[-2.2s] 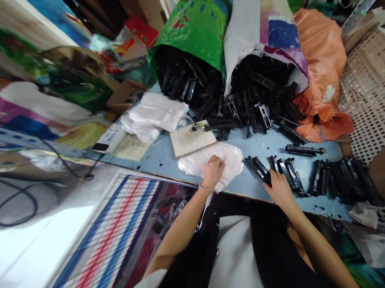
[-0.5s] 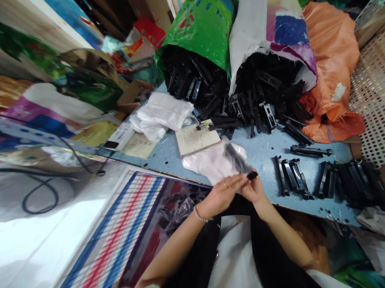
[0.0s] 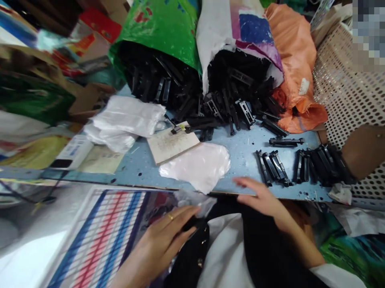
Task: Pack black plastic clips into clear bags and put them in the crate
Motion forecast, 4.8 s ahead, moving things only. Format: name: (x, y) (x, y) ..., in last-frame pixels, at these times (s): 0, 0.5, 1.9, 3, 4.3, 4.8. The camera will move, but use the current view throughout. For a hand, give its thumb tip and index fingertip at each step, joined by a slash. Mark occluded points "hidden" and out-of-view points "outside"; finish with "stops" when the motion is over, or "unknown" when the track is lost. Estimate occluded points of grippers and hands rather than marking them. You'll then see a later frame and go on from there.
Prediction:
black plastic clip: (263, 168) (252, 169) (231, 178) hidden hidden hidden
black plastic clip: (279, 168) (279, 168) (279, 168) (262, 164) (207, 165) hidden
left hand: (193, 224)/(203, 203) (207, 200)/(203, 204) (213, 182)/(221, 168) (205, 205)/(204, 205) (215, 192)/(220, 176) unknown
right hand: (238, 196)/(233, 180) (257, 178)/(262, 168) (237, 175)/(227, 185) (268, 174)/(257, 173) (214, 202)/(213, 175) (288, 143)/(288, 141)

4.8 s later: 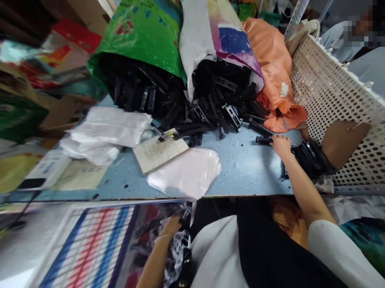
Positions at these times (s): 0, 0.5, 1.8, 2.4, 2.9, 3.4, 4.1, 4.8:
black plastic clip: (268, 141) (231, 170) (258, 165) stops
black plastic clip: hidden hidden (249, 135) (234, 146) (245, 160) stops
black plastic clip: hidden hidden hidden hidden (235, 121) (237, 159) (232, 175) hidden
black plastic clip: hidden hidden hidden hidden hidden hidden (224, 121) (232, 155)
right hand: (273, 143)/(274, 140) (241, 183)/(238, 175) (259, 151)/(253, 156) (238, 169)/(240, 174) (235, 129)/(239, 125) (239, 145)/(241, 144) (225, 129)/(227, 126) (240, 149)/(242, 147)

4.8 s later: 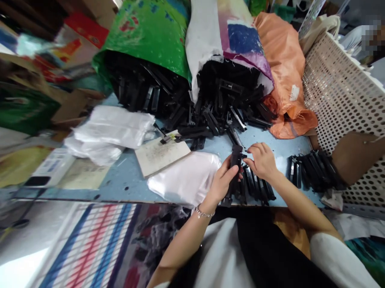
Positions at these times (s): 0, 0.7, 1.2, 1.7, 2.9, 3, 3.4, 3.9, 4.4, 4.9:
black plastic clip: (266, 188) (266, 188) (266, 188) (266, 188) (266, 188) (266, 188) (268, 179) hidden hidden hidden
black plastic clip: (235, 166) (240, 176) (231, 176) (223, 181) hidden hidden hidden hidden hidden hidden
black plastic clip: (233, 138) (233, 138) (233, 138) (241, 143) (226, 180) (226, 184) (226, 183) (224, 195) (187, 184) (192, 171)
clear plastic bag: hidden hidden hidden hidden hidden hidden hidden (193, 184) (186, 182) (183, 181)
left hand: (238, 165)/(238, 157) (242, 179)/(233, 160) (232, 169)/(229, 160) (226, 176)/(224, 168) (225, 170)/(232, 170) (223, 172)/(227, 174) (224, 174)/(228, 179) (200, 195)/(201, 196) (182, 188)/(183, 187) (172, 195)/(180, 192)
right hand: (244, 160)/(247, 157) (247, 164)/(247, 175) (239, 178)/(246, 175) (239, 149)/(243, 147) (230, 203)/(237, 197) (241, 200)/(244, 198) (264, 181)/(266, 168) (236, 204)/(233, 190) (204, 193)/(200, 189) (203, 177)/(205, 178)

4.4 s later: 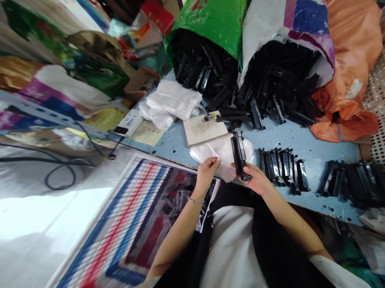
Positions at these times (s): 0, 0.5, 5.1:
black plastic clip: (240, 154) (239, 146) hidden
left hand: (220, 162)/(219, 162) (211, 166)/(217, 165) unknown
right hand: (244, 169)/(238, 166) (242, 157)/(240, 159) unknown

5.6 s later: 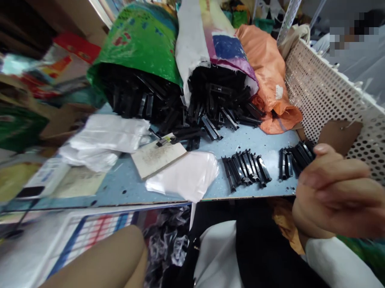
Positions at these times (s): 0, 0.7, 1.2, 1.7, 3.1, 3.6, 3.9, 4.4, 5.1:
black plastic clip: (230, 174) (227, 175) (230, 161) (202, 154) hidden hidden hidden hidden hidden
clear plastic bag: hidden (196, 173) (196, 174) (187, 178) hidden hidden hidden hidden hidden
black plastic clip: (242, 170) (242, 170) (242, 170) (242, 170) (224, 177) (232, 179) (208, 184) (210, 179) hidden
black plastic clip: (252, 167) (252, 167) (252, 167) (252, 167) (252, 167) (252, 167) (252, 167) (252, 167) (239, 162)

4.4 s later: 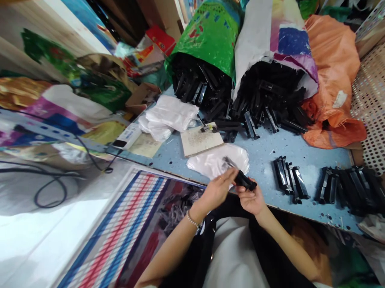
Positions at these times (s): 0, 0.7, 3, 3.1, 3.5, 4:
black plastic clip: (282, 174) (270, 169) hidden hidden hidden hidden
clear plastic bag: hidden hidden (252, 186) (253, 183) (259, 170) (259, 168)
left hand: (226, 184)/(237, 170) (197, 211)/(202, 208) unknown
right hand: (247, 177)/(235, 184) (276, 177)/(272, 167) (249, 178)/(253, 165) (250, 172)/(254, 161) (290, 185)/(301, 176) (298, 191)/(290, 191)

